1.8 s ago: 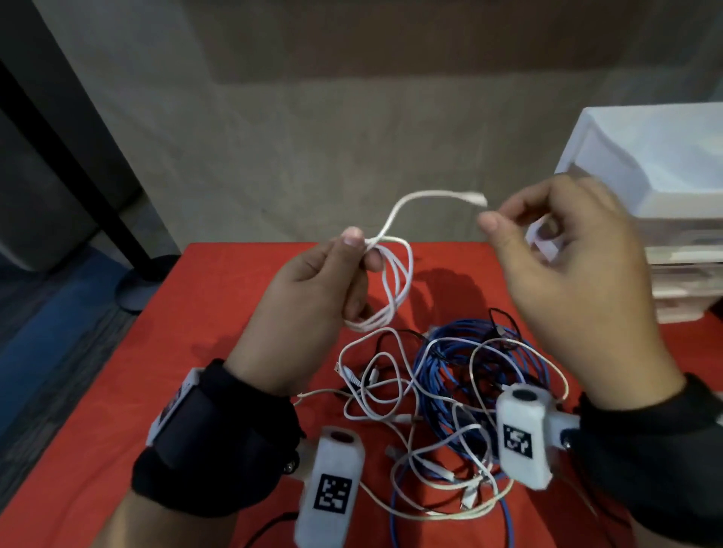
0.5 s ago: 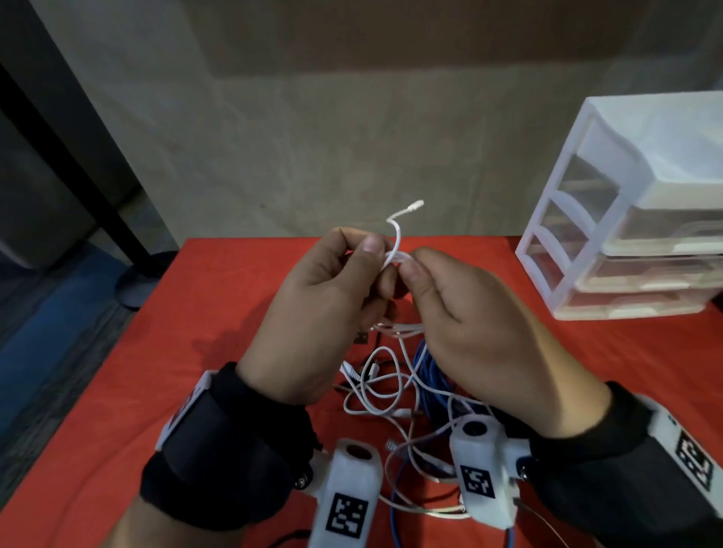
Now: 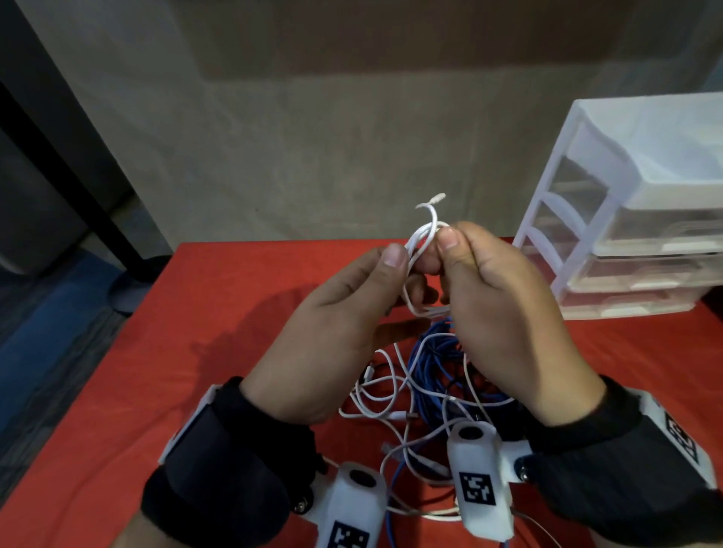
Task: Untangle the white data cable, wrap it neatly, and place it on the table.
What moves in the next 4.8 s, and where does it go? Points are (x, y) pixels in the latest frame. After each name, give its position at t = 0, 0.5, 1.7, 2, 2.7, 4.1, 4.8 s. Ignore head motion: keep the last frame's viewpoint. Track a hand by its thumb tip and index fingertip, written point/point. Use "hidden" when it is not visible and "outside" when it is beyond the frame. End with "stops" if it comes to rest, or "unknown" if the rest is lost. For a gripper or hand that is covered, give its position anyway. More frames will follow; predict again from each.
thin white USB cable: (423, 258) (418, 301) (393, 260) (378, 261) (400, 242) (394, 227) (398, 235)
left hand: (396, 252)/(433, 272) (391, 258)/(404, 299) (363, 240)/(377, 268) (339, 235)/(351, 256) (355, 230)/(384, 250) (362, 242)/(387, 240) (366, 246)/(393, 256)
right hand: (441, 232)/(422, 275) (420, 247)/(407, 226) (414, 263)/(426, 263) (439, 256)/(443, 266) (447, 236)/(443, 233) (438, 235)/(423, 245) (435, 254)/(423, 233)

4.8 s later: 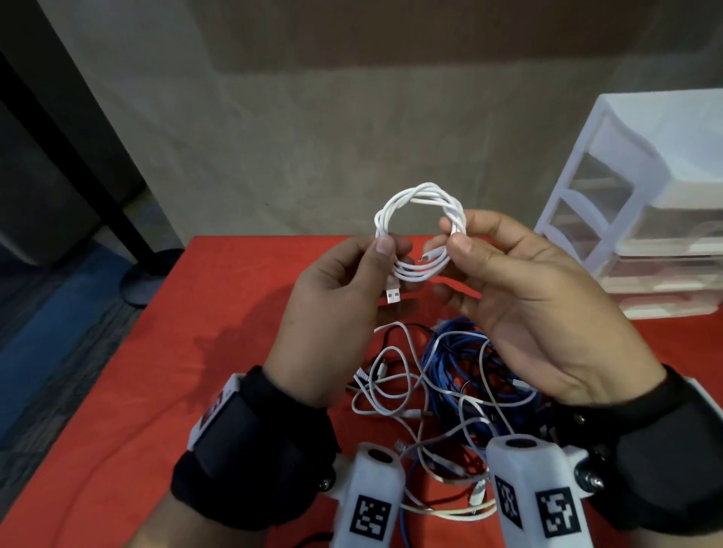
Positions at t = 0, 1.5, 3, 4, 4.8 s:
thin white USB cable: (419, 230) (412, 245) (412, 238) (397, 246) (398, 258)
left hand: (386, 242)/(414, 253) (406, 271)/(405, 270) (391, 253)/(405, 254) (414, 269)/(412, 274) (417, 282)/(426, 285)
right hand: (457, 251)/(445, 229) (446, 259)/(429, 234) (462, 251)/(437, 236) (431, 262)/(438, 251) (446, 268)/(427, 247)

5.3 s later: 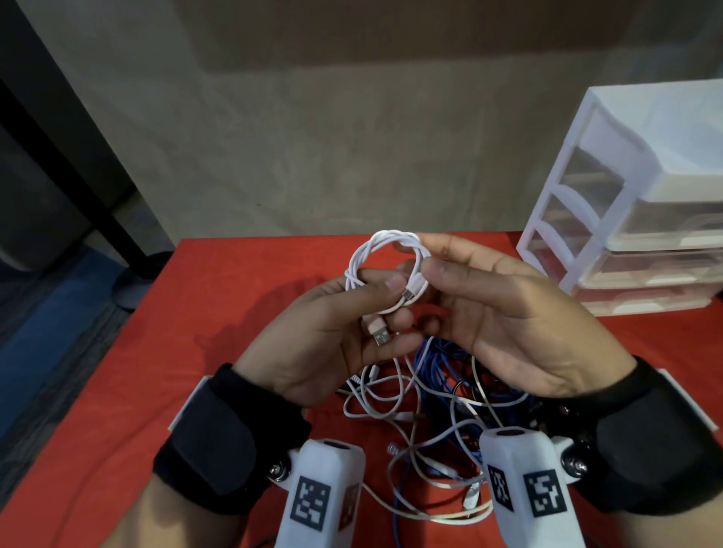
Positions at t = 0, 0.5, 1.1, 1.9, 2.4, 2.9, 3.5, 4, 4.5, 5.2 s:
thin white USB cable: (387, 271) (410, 255) (394, 265) (147, 315) (146, 344) (144, 383) stops
thick white data cable: hidden hidden hidden hidden hidden (444, 431) (439, 326) (451, 276) (465, 207) (476, 121)
left hand: (402, 283)/(419, 281) (374, 253)/(406, 268) (357, 256)/(380, 264) (169, 301)/(160, 307) (195, 318)/(196, 327) (370, 417)/(372, 408) (414, 284)/(412, 297) (317, 255)/(330, 284) (261, 310)/(262, 341) (425, 288)/(402, 297)
right hand: (424, 261)/(401, 246) (428, 261)/(424, 239) (434, 264)/(415, 260) (185, 310)/(186, 295) (291, 344)/(284, 345) (461, 413)/(460, 429) (413, 347)/(417, 255) (467, 276)/(474, 304) outside outside/(646, 40)

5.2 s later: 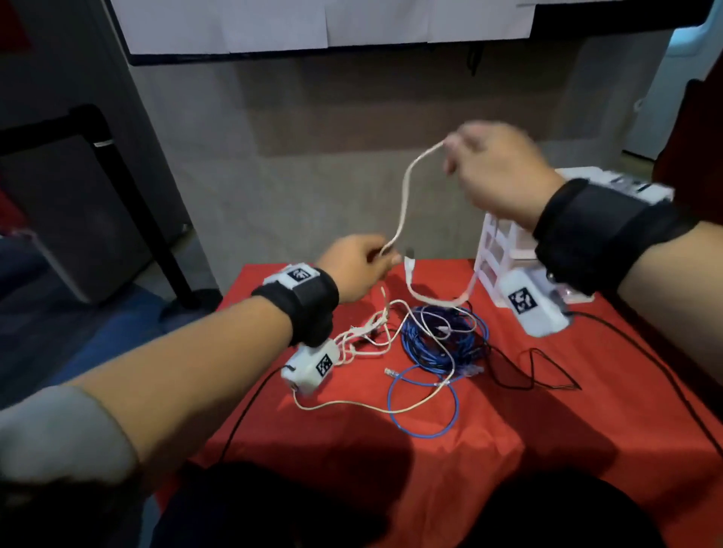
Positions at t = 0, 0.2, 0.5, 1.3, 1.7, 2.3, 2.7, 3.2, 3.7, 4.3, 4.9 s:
thick white data cable: (409, 192) (432, 191) (469, 164) (460, 241) (463, 260) (468, 268) (470, 252) (445, 249) (483, 220) (439, 260) (401, 306)
tangled white cable: (367, 342) (376, 332) (385, 350) (396, 333) (414, 336) (397, 317) (399, 331) (431, 349) (386, 350) (384, 401) (384, 401)
left hand: (398, 257)/(389, 265) (382, 291)/(381, 305) (384, 332)/(380, 340) (394, 287)/(392, 310) (418, 290)/(410, 309) (380, 280)/(393, 289) (356, 296)/(364, 308) (433, 304)/(424, 326) (370, 320)/(356, 294) (460, 319)/(456, 298) (392, 339)/(392, 319)
right hand: (447, 140)/(446, 173) (503, 71)/(494, 112) (564, 30)/(542, 70) (427, 251)/(445, 260) (422, 295)/(437, 302) (465, 275)/(492, 280) (494, 246)/(518, 261) (461, 238)/(485, 256) (514, 189)/(522, 214) (465, 230)/(459, 243) (434, 302)/(422, 296)

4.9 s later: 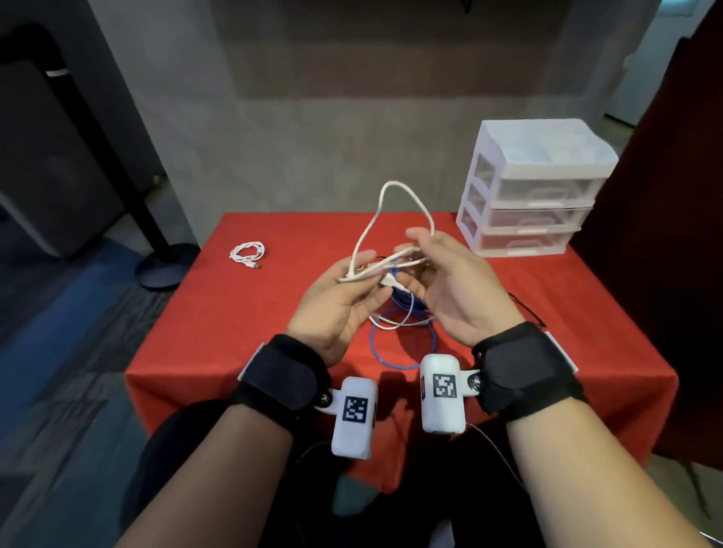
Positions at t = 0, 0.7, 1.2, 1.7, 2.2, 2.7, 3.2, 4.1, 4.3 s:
thick white data cable: (386, 243) (414, 273) (402, 330) (386, 268) (380, 252) (373, 271) (372, 274) (391, 279) (386, 288)
left hand: (377, 274)/(377, 257) (338, 241)/(322, 227) (410, 254)/(394, 293) (336, 248)/(351, 264) (353, 249)/(361, 257) (345, 244)/(363, 250) (347, 245)/(365, 255) (370, 254)/(372, 273) (365, 248)/(372, 266)
right hand: (418, 238)/(407, 233) (432, 250)/(430, 258) (388, 294)/(407, 270) (415, 278)/(420, 283) (383, 280)/(385, 289) (373, 297)/(382, 310) (397, 263)/(394, 262) (428, 228)/(422, 237) (394, 257)/(388, 255)

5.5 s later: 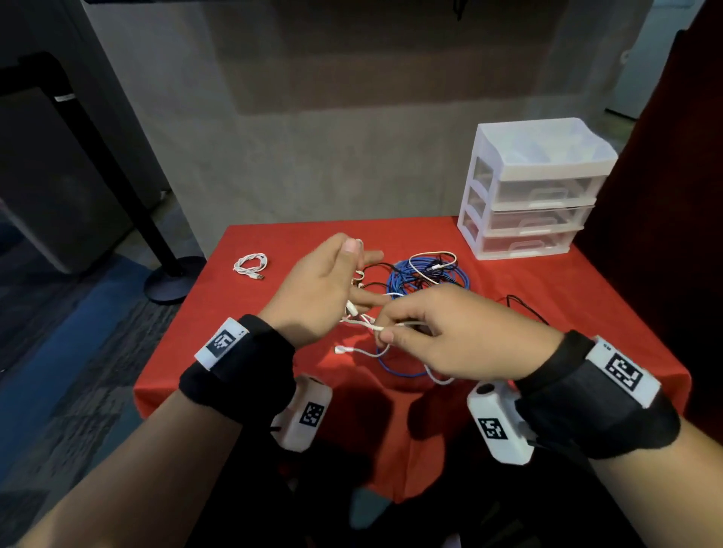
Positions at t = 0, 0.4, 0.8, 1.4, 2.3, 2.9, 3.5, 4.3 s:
thick white data cable: (364, 316) (399, 298) (376, 287) (365, 291) (340, 280) (353, 275) (354, 271) (356, 277)
left hand: (355, 239)/(360, 267) (382, 274)/(391, 304) (348, 249)/(350, 270) (345, 256)/(353, 271) (306, 228)/(312, 234) (319, 221)/(319, 245) (327, 224)/(344, 254) (332, 233)/(350, 255)
right hand: (382, 332)/(387, 347) (393, 271)/(417, 266) (412, 257)/(404, 259) (396, 256)/(391, 281) (366, 292)/(370, 298) (376, 300)/(370, 299) (366, 282)/(366, 275) (380, 268)/(372, 262)

